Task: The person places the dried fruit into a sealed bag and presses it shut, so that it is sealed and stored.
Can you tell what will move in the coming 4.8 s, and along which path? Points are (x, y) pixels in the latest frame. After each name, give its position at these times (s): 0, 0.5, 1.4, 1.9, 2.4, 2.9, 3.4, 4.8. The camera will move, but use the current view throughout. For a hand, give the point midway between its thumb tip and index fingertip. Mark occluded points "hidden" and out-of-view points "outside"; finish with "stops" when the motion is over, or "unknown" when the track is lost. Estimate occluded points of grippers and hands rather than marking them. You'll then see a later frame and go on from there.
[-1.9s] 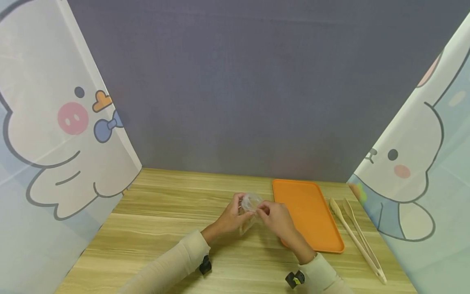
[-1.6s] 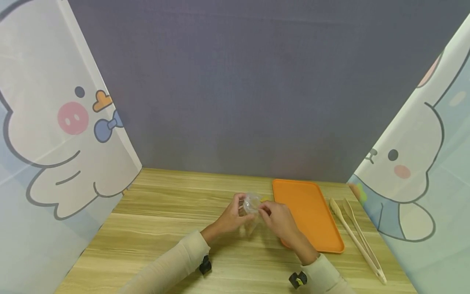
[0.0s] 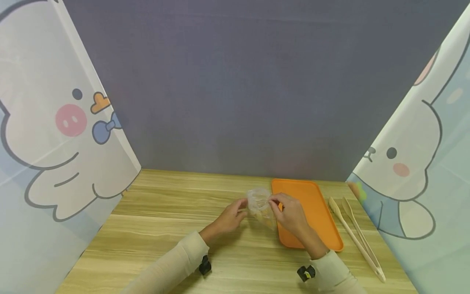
left hand: (247, 209) (246, 217) (240, 221) (243, 225) (246, 204) (252, 204) (252, 198) (250, 184)
right hand: (269, 206) (272, 205) (289, 193) (284, 192) (281, 194) (277, 195) (281, 198) (264, 230)

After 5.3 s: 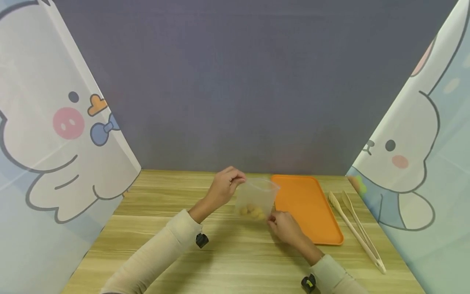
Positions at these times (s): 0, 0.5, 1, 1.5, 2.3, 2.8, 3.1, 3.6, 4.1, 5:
clear zip bag of dried fruit: (256, 200) (250, 202) (254, 202) (258, 203) (259, 205) (256, 205) (260, 208) (255, 207) (259, 209) (259, 209)
left hand: (245, 182) (246, 184) (244, 186) (243, 188) (243, 193) (243, 193) (246, 196) (246, 194) (250, 196) (254, 198)
right hand: (268, 227) (271, 203) (275, 193) (276, 192) (277, 196) (275, 197) (275, 196) (272, 197) stops

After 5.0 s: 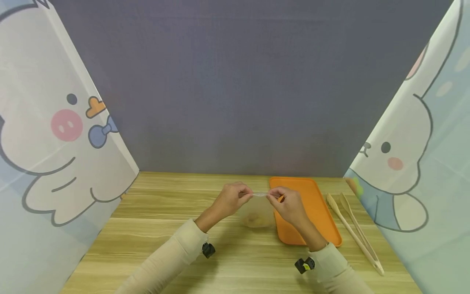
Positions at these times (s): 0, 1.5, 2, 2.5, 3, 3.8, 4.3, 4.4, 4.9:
right hand: (268, 199) (262, 202) (262, 201) (265, 200) (260, 199) (252, 199) (255, 201) (256, 201) (264, 202)

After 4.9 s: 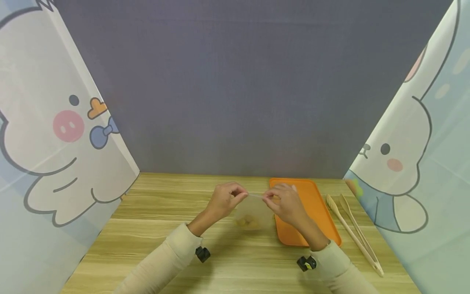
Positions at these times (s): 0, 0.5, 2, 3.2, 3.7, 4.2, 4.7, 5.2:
clear zip bag of dried fruit: (252, 212) (252, 210) (251, 220) (249, 218) (248, 218) (248, 221) stops
left hand: (247, 198) (241, 195) (234, 207) (234, 197) (236, 197) (235, 204) stops
right hand: (264, 203) (271, 201) (273, 210) (268, 200) (262, 201) (262, 207) (264, 209) (262, 211)

